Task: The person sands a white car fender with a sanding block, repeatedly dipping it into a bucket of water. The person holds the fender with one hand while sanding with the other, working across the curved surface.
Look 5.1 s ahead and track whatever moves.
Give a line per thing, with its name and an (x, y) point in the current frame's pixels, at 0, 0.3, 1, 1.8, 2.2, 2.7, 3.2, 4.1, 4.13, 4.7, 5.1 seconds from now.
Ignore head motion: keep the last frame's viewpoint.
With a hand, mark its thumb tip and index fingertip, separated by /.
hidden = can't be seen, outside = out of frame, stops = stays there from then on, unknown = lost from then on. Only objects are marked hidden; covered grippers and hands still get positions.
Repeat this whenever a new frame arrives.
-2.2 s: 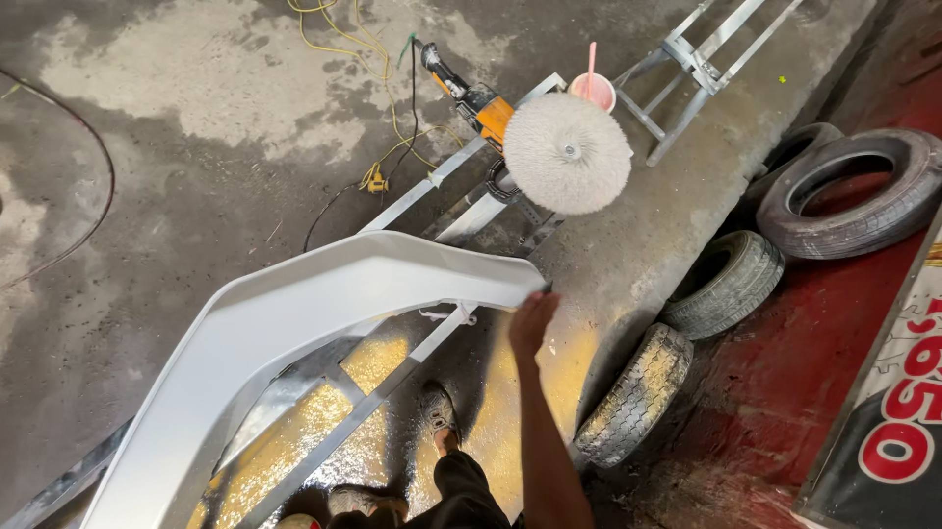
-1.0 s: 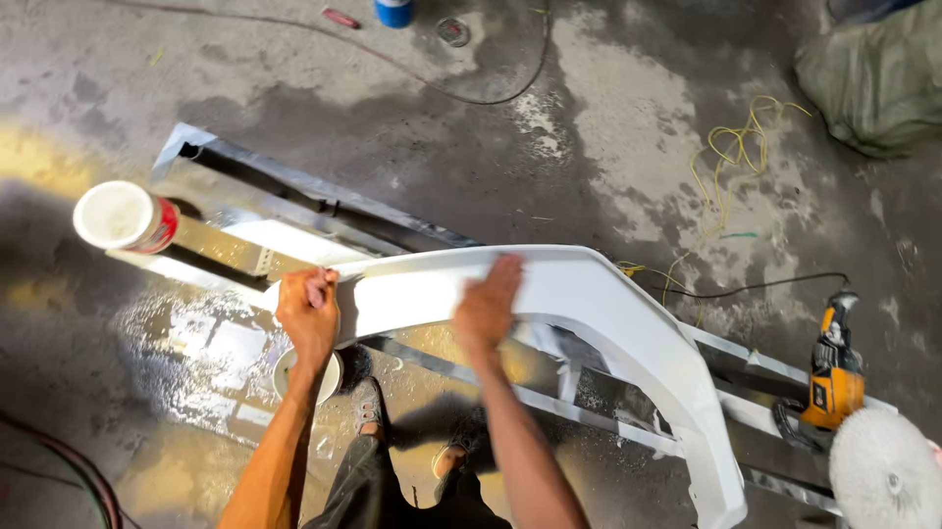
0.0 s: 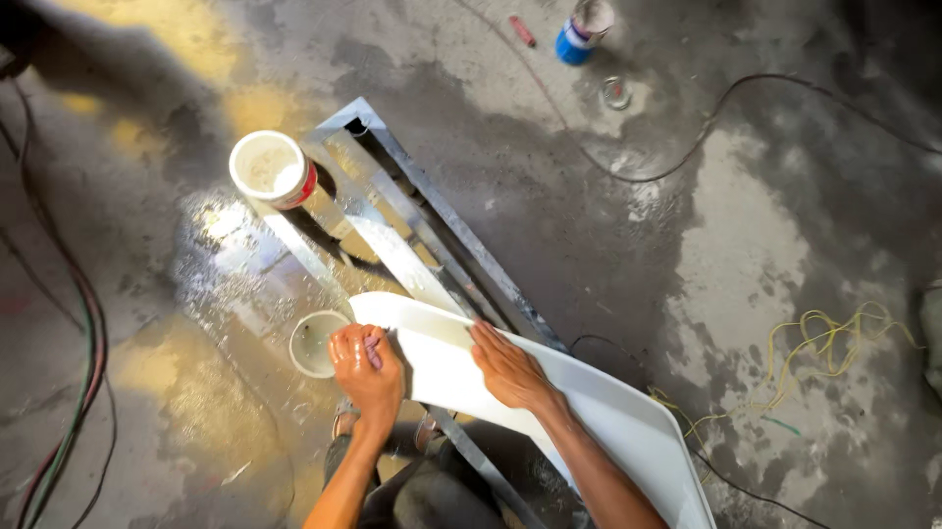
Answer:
dark sanding block: (481, 332) (410, 325) (491, 360) (579, 392) (562, 383) (649, 422) (589, 389) (408, 321) (432, 326) (456, 337) (388, 335)
small purple cloth: (372, 350) (367, 358) (356, 370) (326, 353) (328, 347) (328, 349) (339, 346) (239, 365) (221, 371) (252, 363) (241, 356)
left hand: (373, 331)/(369, 330) (365, 341)/(364, 337) (357, 350)/(356, 346) (332, 335)/(330, 338) (334, 332)/(332, 335) (334, 329)/(330, 335) (343, 333)/(343, 331) (220, 351)/(239, 352) (200, 357)/(220, 358) (243, 343)/(262, 347) (234, 338)/(253, 343)
right hand: (448, 328)/(441, 307) (420, 342)/(399, 318) (488, 371)/(484, 345) (564, 396)/(569, 381) (566, 390)/(562, 385) (611, 409)/(617, 409) (573, 389)/(572, 409) (418, 338)/(416, 319) (439, 342)/(436, 322) (424, 352)/(429, 320) (368, 371)/(383, 328)

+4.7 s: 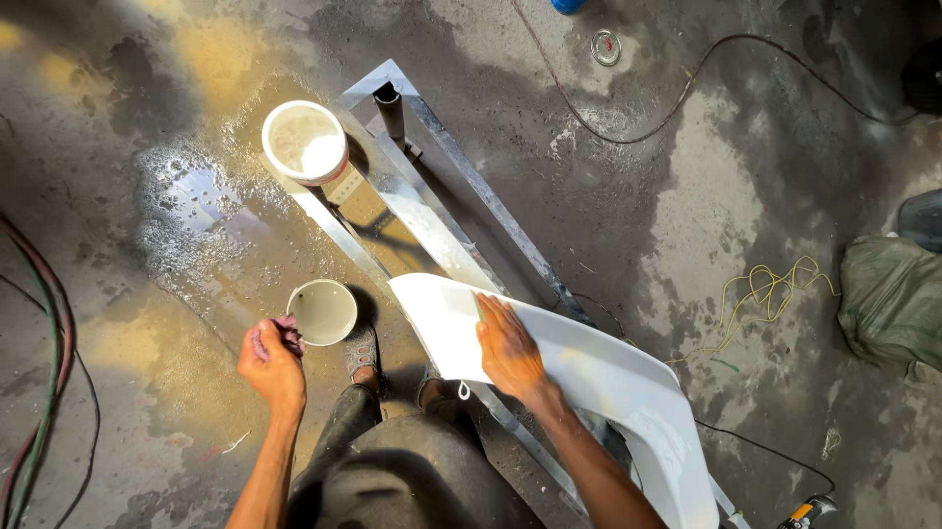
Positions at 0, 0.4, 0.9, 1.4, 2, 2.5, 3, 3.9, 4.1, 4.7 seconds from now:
dark sanding block: (486, 307) (421, 309) (517, 315) (610, 355) (623, 368) (624, 378) (634, 377) (669, 501) outside outside
small purple cloth: (274, 339) (265, 335) (346, 336) (471, 321) (427, 298) (455, 298) (481, 309) (683, 479) (669, 397) (619, 372)
left hand: (262, 320)/(282, 322) (256, 317)/(275, 320) (347, 318)/(356, 319) (479, 311)/(471, 315) (430, 301)/(428, 295) (465, 291)/(457, 287) (487, 306)/(480, 306) (707, 429)/(695, 454) (685, 392)/(673, 408) (630, 364)/(621, 365)
right hand: (455, 324)/(457, 291) (405, 345)/(416, 302) (511, 328)/(508, 322) (612, 359)/(610, 355) (627, 378)/(620, 363) (616, 397)/(624, 385) (633, 387)/(641, 375) (659, 453)/(679, 438) (667, 526)/(683, 507) outside/(659, 515)

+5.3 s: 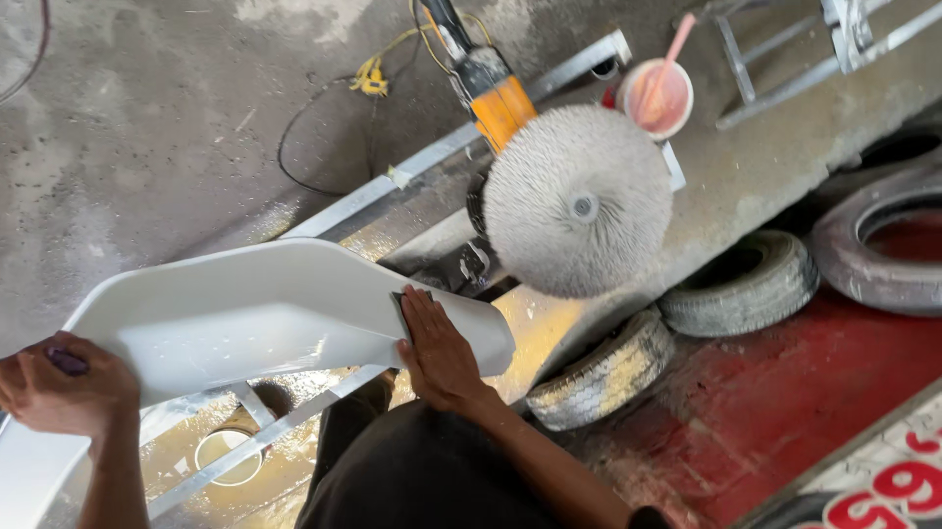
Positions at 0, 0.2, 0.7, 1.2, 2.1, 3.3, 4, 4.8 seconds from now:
dark sanding block: (408, 313) (494, 348) (421, 309) (402, 300) (362, 281) (238, 293) (458, 329) (344, 245)
small purple cloth: (66, 360) (62, 358) (93, 334) (114, 331) (123, 348) (147, 328) (143, 321) (155, 316)
left hand: (47, 357)/(65, 358) (49, 353)/(72, 356) (77, 329)/(85, 332) (97, 317)/(103, 328) (115, 344)/(120, 351) (135, 311)/(134, 323) (138, 319)/(139, 317) (152, 300)/(146, 305)
right hand: (429, 353)/(431, 307) (456, 361)/(472, 317) (393, 327)/(410, 288) (390, 319)/(388, 281) (358, 302)/(346, 261) (263, 334)/(258, 283) (443, 339)/(483, 320) (323, 263)/(344, 250)

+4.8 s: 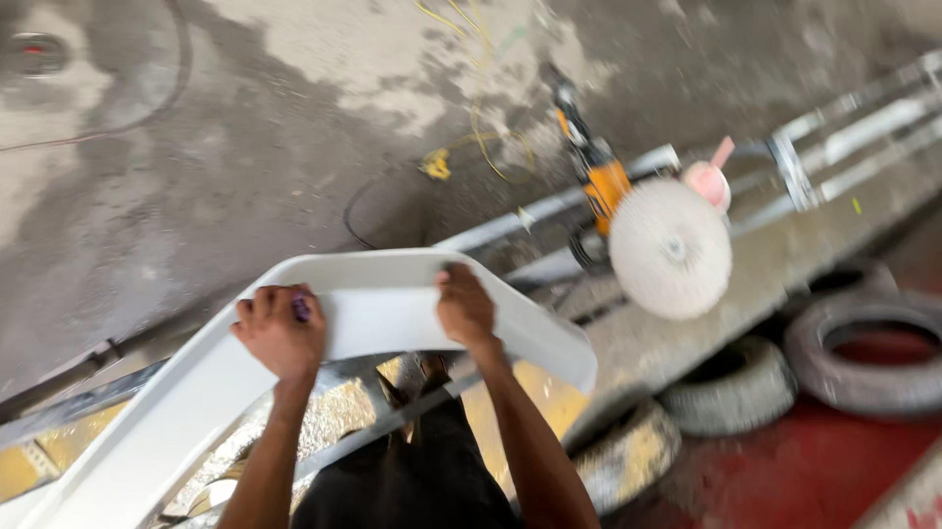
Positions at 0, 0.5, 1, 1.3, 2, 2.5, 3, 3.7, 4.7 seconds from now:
dark sanding block: (452, 276) (394, 273) (312, 286) (346, 290) (279, 320) (325, 292) (333, 292) (437, 311) (427, 284)
small purple cloth: (300, 307) (172, 415) (169, 429) (169, 429) (165, 441) (160, 440) (154, 457) (120, 477) (126, 422)
left hand: (303, 292)/(296, 296) (157, 410)/(152, 418) (157, 413)/(161, 428) (160, 416)/(157, 432) (155, 425)/(156, 438) (150, 429)/(153, 438) (143, 451)/(149, 457) (121, 484)/(123, 477) (121, 436)/(120, 415)
right hand: (437, 287)/(445, 283) (388, 283)/(391, 274) (324, 296)/(308, 273) (336, 331)/(303, 277) (268, 370)/(272, 294) (319, 338)/(326, 281) (352, 328)/(333, 274) (431, 350)/(435, 297) (414, 316)/(442, 272)

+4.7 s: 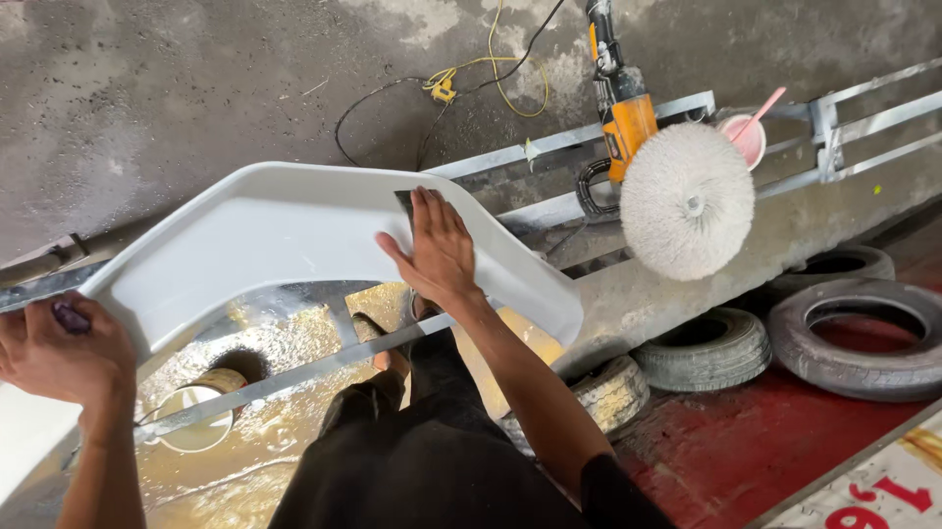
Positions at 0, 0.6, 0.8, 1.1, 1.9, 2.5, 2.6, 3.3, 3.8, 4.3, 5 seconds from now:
dark sanding block: (414, 207) (483, 243) (505, 269) (500, 272) (436, 218) (238, 190) (200, 212) (65, 353) outside outside (51, 373)
small purple cloth: (71, 317) (48, 330) (45, 335) (35, 345) (37, 339) (98, 292) (88, 302) outside outside outside outside
left hand: (65, 331)/(63, 309) (49, 322)/(60, 327) (43, 326)/(52, 330) (37, 334)/(54, 346) (47, 338)/(44, 336) (86, 278)/(76, 283) (60, 291)/(63, 292) outside outside (104, 524)/(123, 509) (78, 527)/(98, 510)
right hand: (395, 241)/(432, 197) (485, 264)/(482, 226) (500, 290)/(499, 241) (482, 299)/(481, 239) (440, 281)/(439, 206) (207, 203)/(227, 173) (164, 227)/(193, 197) (68, 368)/(54, 353) (47, 472)/outside outside (88, 433)/(58, 363)

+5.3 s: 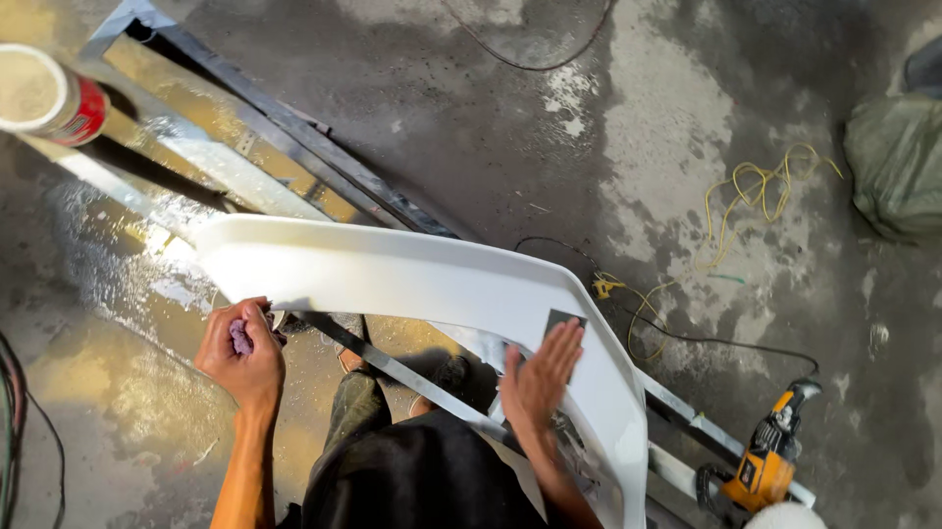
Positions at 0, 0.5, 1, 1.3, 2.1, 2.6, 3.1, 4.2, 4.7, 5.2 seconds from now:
dark sanding block: (564, 328) (628, 452) (539, 301) (555, 290) (448, 258) (394, 246) (528, 275) (622, 520) outside (608, 505)
small purple cloth: (240, 336) (310, 260) (306, 259) (322, 257) (132, 329) (137, 333) (280, 271) (390, 242) (397, 234) (405, 226)
left hand: (248, 303)/(258, 300) (309, 255)/(318, 249) (304, 255)/(310, 253) (327, 245)/(327, 241) (130, 302)/(146, 302) (136, 307)/(153, 306) (294, 247)/(302, 250) (390, 235)/(398, 233) unknown
right hand: (506, 336)/(555, 312) (582, 433)/(635, 437) (506, 336)/(551, 304) (519, 311)/(556, 283) (424, 271)/(428, 252) (352, 276)/(376, 239) (486, 287)/(510, 270) (621, 516)/(625, 498) outside (610, 467)/(617, 477)

